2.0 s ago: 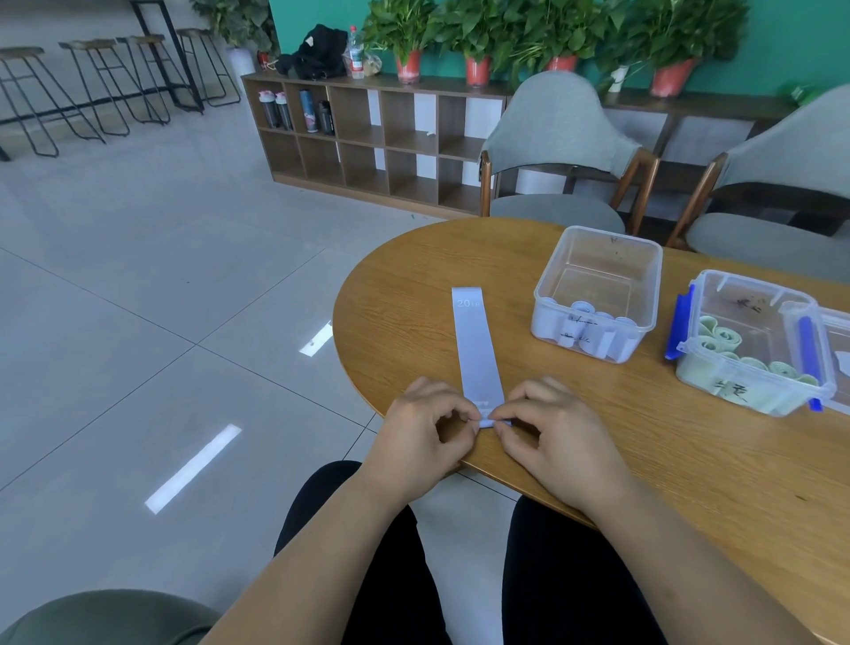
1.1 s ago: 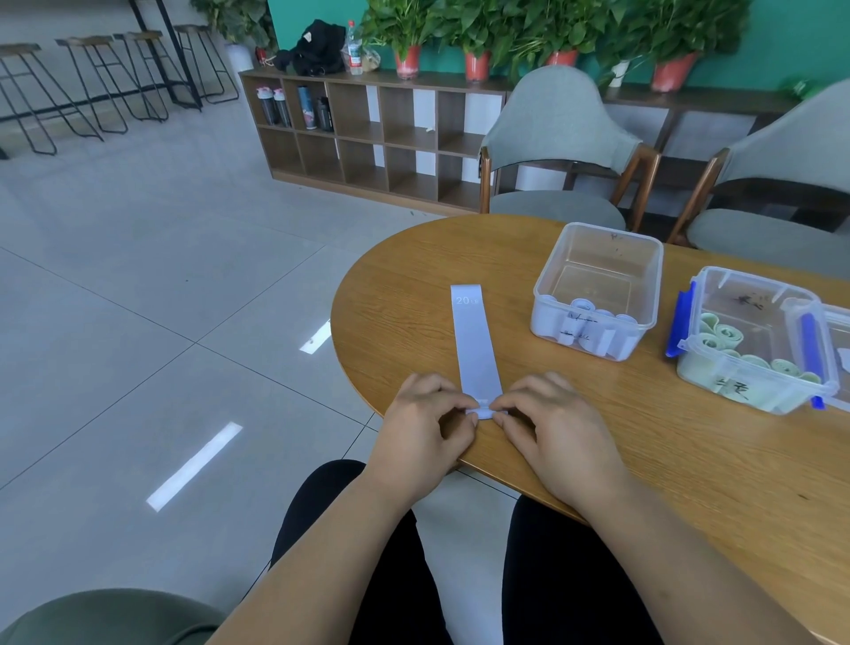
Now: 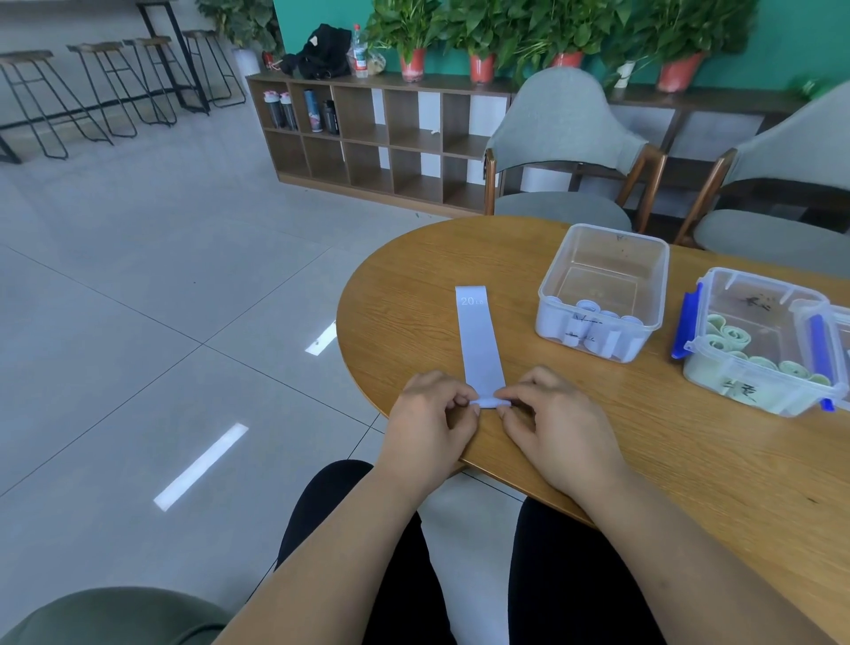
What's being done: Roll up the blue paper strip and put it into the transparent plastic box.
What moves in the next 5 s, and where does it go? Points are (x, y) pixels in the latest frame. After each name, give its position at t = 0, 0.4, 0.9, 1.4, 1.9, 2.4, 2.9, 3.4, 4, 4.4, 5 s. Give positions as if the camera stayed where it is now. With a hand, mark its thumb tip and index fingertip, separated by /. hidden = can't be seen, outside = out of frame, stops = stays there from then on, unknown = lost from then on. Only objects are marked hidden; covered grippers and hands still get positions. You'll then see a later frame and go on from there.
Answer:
left hand: (472, 408)/(475, 401) (472, 402)/(476, 394) (472, 386)/(475, 386) (467, 401)/(475, 384) (469, 400)/(473, 390) (468, 399)/(472, 389) (471, 396)/(475, 387) (471, 396)/(474, 386) (470, 395)/(472, 384) (468, 391)/(473, 375) (470, 392)/(475, 376)
right hand: (504, 406)/(498, 398) (504, 408)/(501, 400) (505, 401)/(505, 388) (508, 395)/(502, 386) (509, 399)/(505, 385) (507, 390)/(504, 383) (512, 395)/(509, 386) (508, 396)/(506, 383) (510, 392)/(508, 383) (512, 392)/(511, 370) (513, 391)/(509, 373)

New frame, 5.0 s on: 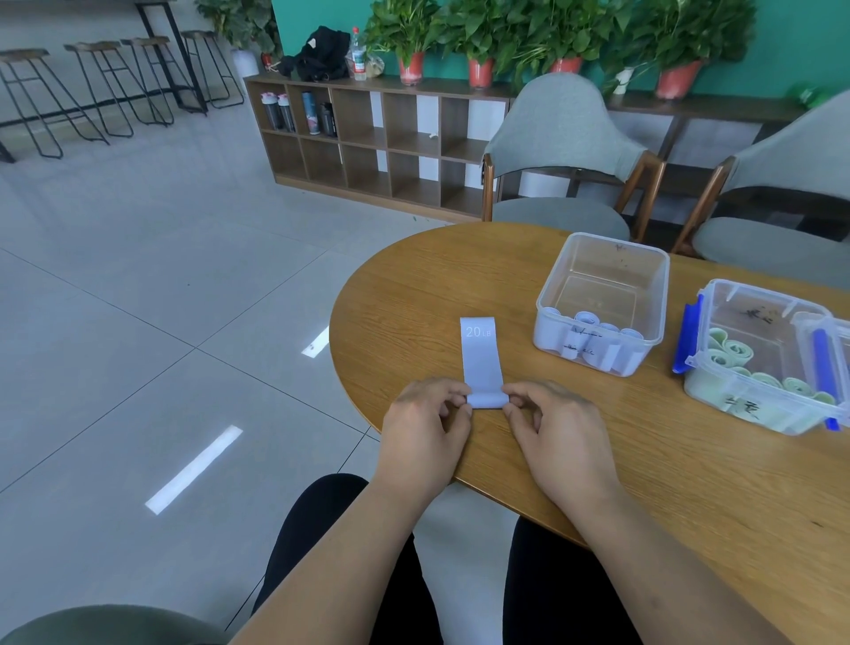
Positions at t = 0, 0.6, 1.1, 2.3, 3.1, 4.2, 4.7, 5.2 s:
blue paper strip: (482, 363) (485, 364) (488, 366) (488, 375) (492, 382) (491, 381) (492, 385) (494, 390)

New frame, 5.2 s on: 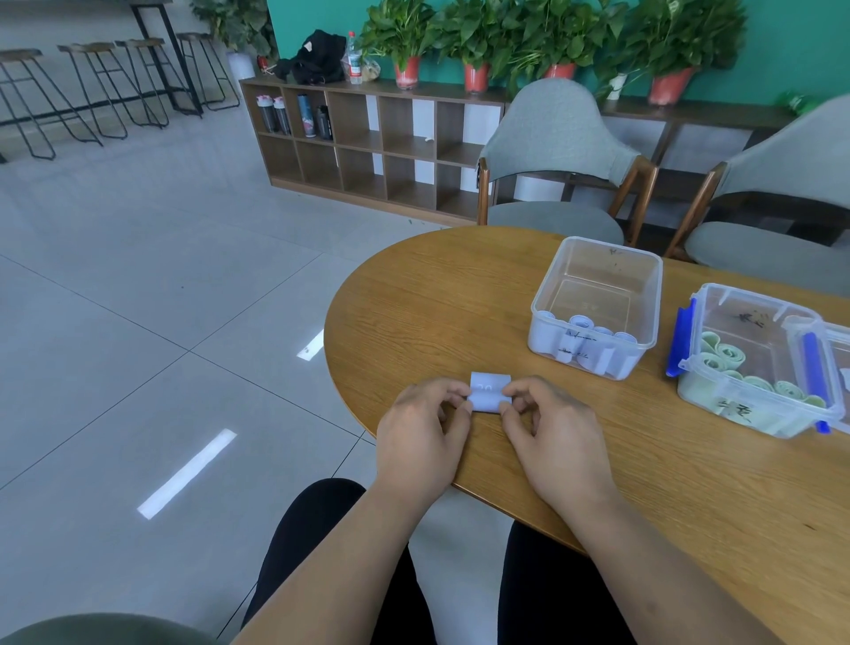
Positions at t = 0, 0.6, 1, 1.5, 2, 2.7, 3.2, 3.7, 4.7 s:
blue paper strip: (489, 394) (489, 395) (489, 394) (488, 396) (488, 396) (486, 399) (517, 396) (562, 302) (556, 303)
left hand: (467, 405)/(469, 392) (471, 407)/(469, 393) (474, 409)/(471, 390) (476, 409)/(472, 389) (470, 404)/(472, 383) (476, 405)/(471, 379) (511, 394)/(514, 372) (551, 315)/(550, 296) (555, 326)/(549, 278)
right hand: (506, 405)/(508, 393) (504, 405)/(506, 385) (503, 410)/(507, 387) (504, 405)/(505, 387) (502, 411)/(505, 381) (508, 397)/(504, 391) (530, 380)/(522, 386) (571, 297)/(567, 286) (565, 305)/(549, 294)

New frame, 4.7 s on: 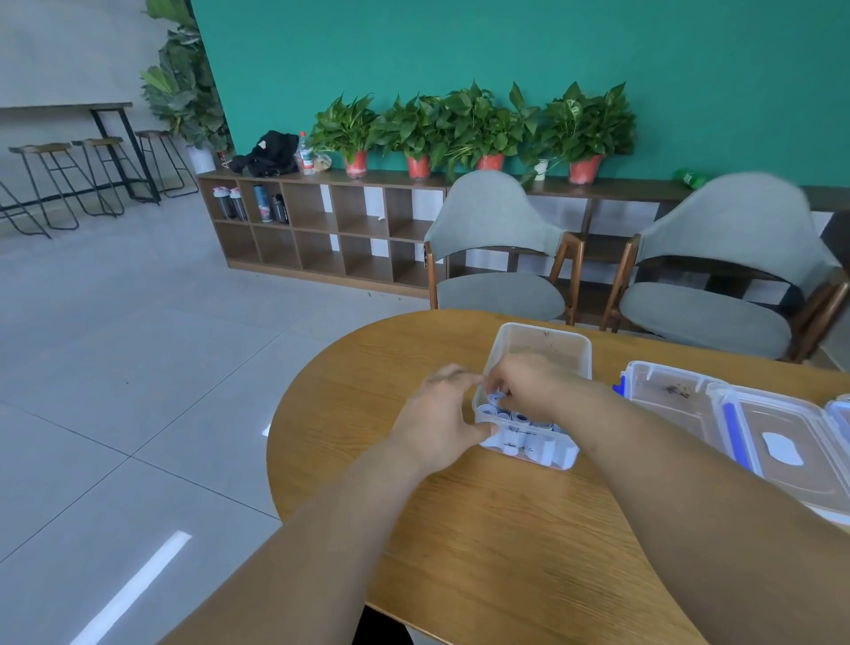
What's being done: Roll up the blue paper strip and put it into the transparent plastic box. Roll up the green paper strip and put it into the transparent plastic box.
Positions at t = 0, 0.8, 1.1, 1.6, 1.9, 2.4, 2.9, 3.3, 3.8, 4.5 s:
left hand: (496, 424)/(486, 374) (489, 420)/(485, 380) (486, 419)/(485, 379) (487, 419)/(484, 378) (486, 418)/(484, 379) (489, 419)/(486, 374) (517, 419)/(518, 365) (643, 469)/(642, 408) outside outside
right hand: (505, 398)/(491, 385) (506, 407)/(488, 397) (504, 396)/(489, 396) (497, 402)/(486, 395) (500, 401)/(492, 398) (508, 392)/(495, 393) (554, 380)/(535, 380) (681, 419)/(645, 410) outside outside

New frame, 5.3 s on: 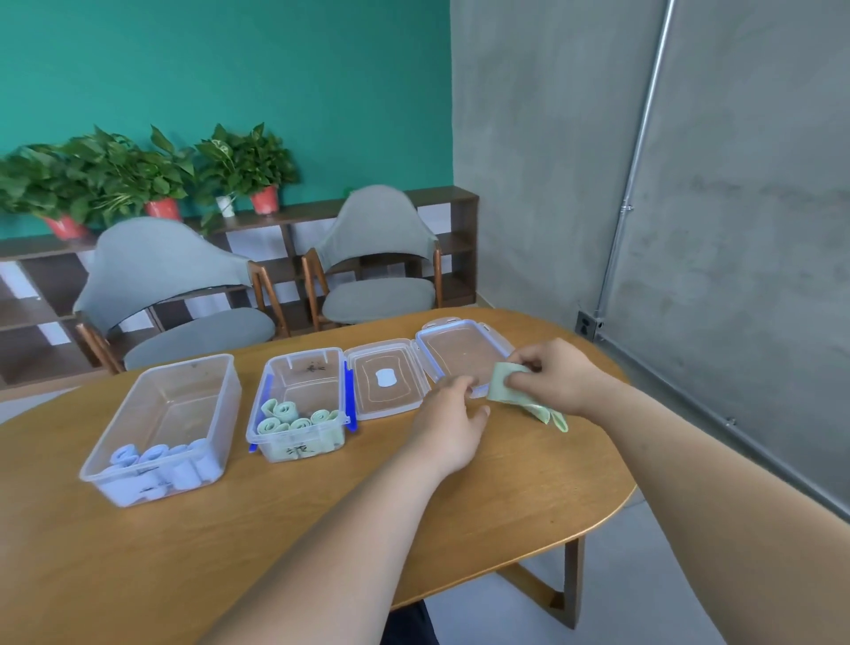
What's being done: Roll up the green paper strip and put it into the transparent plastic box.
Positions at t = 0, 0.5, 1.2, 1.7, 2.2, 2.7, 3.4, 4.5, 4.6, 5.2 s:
green paper strip: (521, 392) (345, 405) outside outside outside outside outside outside outside outside
left hand: (486, 402)/(476, 376) (345, 410)/(363, 379) outside outside outside outside outside outside outside outside
right hand: (512, 380)/(507, 384) (372, 367)/(366, 379) outside/(2, 476) outside outside outside outside (45, 592)/(31, 572) (34, 626)/(18, 612) outside

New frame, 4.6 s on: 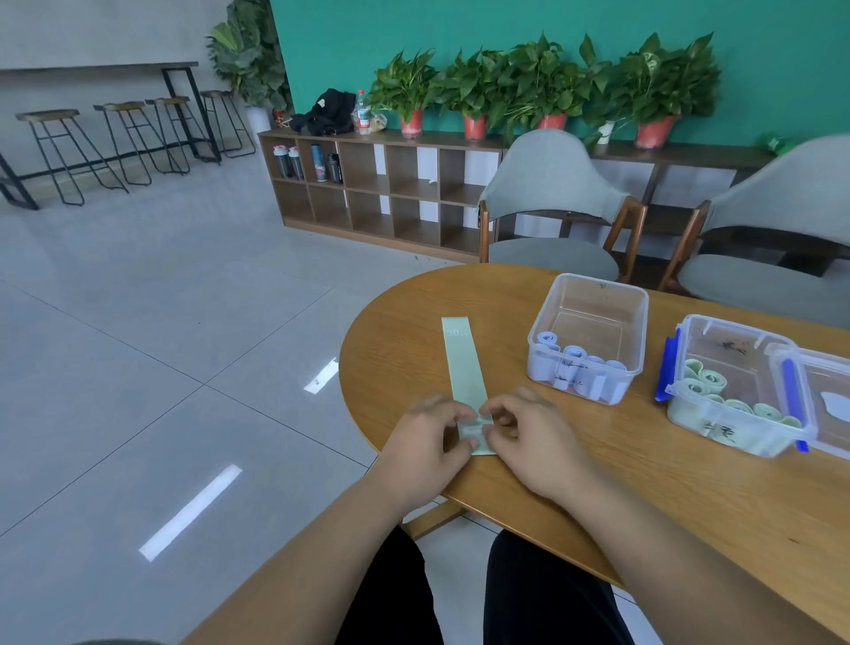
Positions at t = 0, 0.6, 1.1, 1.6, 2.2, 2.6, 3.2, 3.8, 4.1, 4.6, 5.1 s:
left hand: (473, 438)/(476, 415) (475, 448)/(473, 441) (473, 449)/(472, 443) (471, 445)/(471, 443) (467, 450)/(473, 444) (470, 446)/(471, 444) (472, 444)/(474, 443) stops
right hand: (488, 432)/(480, 415) (495, 454)/(493, 452) (497, 451)/(492, 448) (496, 452)/(496, 448) (499, 450)/(496, 449) (499, 453)/(497, 443) (501, 444)/(499, 443) (500, 447)/(499, 439) stops

